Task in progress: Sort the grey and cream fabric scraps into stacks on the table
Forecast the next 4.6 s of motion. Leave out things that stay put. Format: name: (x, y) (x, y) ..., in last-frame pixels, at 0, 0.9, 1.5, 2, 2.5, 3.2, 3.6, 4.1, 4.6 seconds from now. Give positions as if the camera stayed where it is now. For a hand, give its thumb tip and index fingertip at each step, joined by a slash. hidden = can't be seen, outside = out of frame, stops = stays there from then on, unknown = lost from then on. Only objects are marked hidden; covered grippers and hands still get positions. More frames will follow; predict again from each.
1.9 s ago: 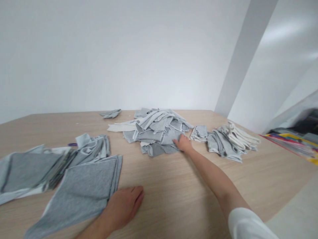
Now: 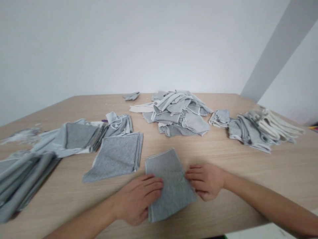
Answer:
grey rectangular fabric scrap: (169, 184) (170, 183) (165, 179) (178, 196) (172, 195) (117, 149) (115, 153) stops
left hand: (148, 209)/(164, 196) (155, 170)/(159, 163) (165, 157)/(163, 154) (174, 224)/(173, 206) (161, 194)/(165, 177) (111, 154)/(108, 157) (119, 165)/(103, 164) (150, 183)/(150, 186) (150, 181)/(150, 184)
right hand: (194, 189)/(193, 187) (177, 163)/(178, 161) (178, 197)/(176, 191) (186, 186)/(179, 174) (183, 187)/(182, 184) (178, 172)/(178, 176) (178, 168)/(177, 168) (188, 128)/(192, 124) (195, 124)/(197, 126)

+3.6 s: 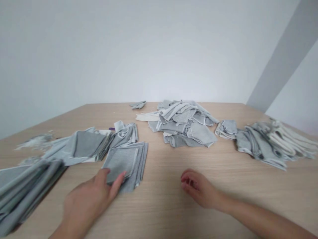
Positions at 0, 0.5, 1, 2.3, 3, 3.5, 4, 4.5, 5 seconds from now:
light grey fabric scrap with cream edging: (202, 135) (201, 130) (200, 128) (202, 132) (203, 137) stops
left hand: (124, 176)/(109, 174) (155, 198)/(155, 201) (155, 196)/(154, 200) (155, 197)/(155, 199) (154, 198)/(154, 199) (155, 201)/(151, 203) (155, 203)/(151, 203) (155, 202)/(151, 204) (154, 199)/(152, 201)
right hand: (185, 183)/(183, 183) (194, 138)/(198, 134) (201, 134)/(203, 136) (204, 139)/(204, 142) (198, 150)/(198, 145) (199, 153)/(198, 147) (199, 154)/(199, 147) (199, 153)/(199, 147) (208, 144)/(213, 141)

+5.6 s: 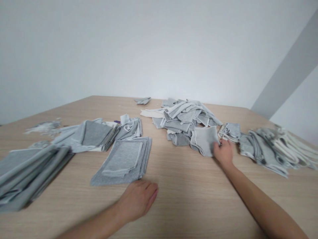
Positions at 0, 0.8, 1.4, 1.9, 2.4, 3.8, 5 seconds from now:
light grey fabric scrap with cream edging: (205, 139) (203, 145) (206, 142) (215, 140) (192, 162) (176, 183) (172, 196)
left hand: (156, 192)/(155, 193) (156, 192)/(154, 193) (156, 192)/(154, 194) (156, 192)/(154, 193) (154, 190)/(156, 189) outside/(171, 193) (152, 234)/(163, 197)
right hand: (216, 143)/(217, 143) (208, 152)/(210, 154) (209, 147)/(205, 146) (231, 139)/(227, 130) (202, 172)/(196, 159) (185, 195)/(176, 189) unknown

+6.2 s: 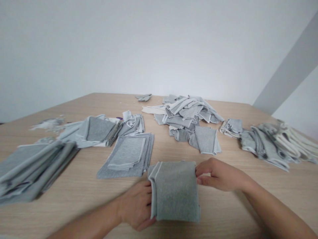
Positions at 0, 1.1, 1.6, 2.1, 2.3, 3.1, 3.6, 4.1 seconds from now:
light grey fabric scrap with cream edging: (175, 191) (175, 192) (174, 192) (175, 191) (175, 191) (173, 188) (171, 184) (171, 173)
left hand: (157, 217)/(166, 210) (156, 227)/(152, 211) (151, 194)/(149, 192) (159, 204)/(167, 186) (160, 208)/(168, 192) (157, 216)/(169, 190) (159, 222)/(170, 208) (159, 207)/(171, 193)
right hand: (196, 183)/(199, 186) (188, 167)/(195, 170) (185, 164)/(189, 167) (185, 164)/(186, 166) (185, 161)/(187, 157) (178, 211)/(166, 183) (177, 204)/(167, 185) (178, 210)/(169, 187)

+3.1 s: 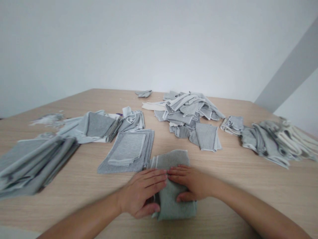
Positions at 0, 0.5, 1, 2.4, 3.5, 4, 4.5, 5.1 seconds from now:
light grey fabric scrap with cream edging: (173, 184) (171, 179) (171, 169) (168, 144) (139, 140) (139, 143) (139, 146) (140, 147)
left hand: (158, 210)/(169, 185) (159, 216)/(170, 202) (159, 201)/(172, 189) (158, 196)/(169, 182) (159, 196)/(166, 186) stops
right hand: (178, 206)/(167, 178) (177, 199)/(167, 181) (178, 205)/(169, 182) (181, 149)/(172, 143) (138, 155)/(136, 150) (135, 162)/(132, 159) (149, 160)/(144, 154) (159, 144)/(158, 145)

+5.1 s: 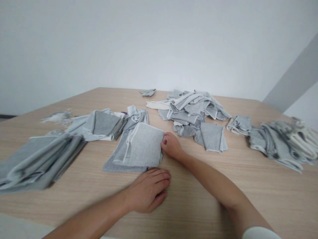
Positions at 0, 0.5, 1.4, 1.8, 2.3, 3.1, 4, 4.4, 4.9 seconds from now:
grey fabric scrap with white edging: (213, 137) (213, 137) (213, 137) (213, 137) (211, 136) hidden (203, 161) (195, 162) (194, 162)
right hand: (163, 143)/(163, 144) (164, 142)/(164, 142) (168, 140)/(165, 135) (175, 137)/(176, 135) (213, 134)/(222, 137) unknown

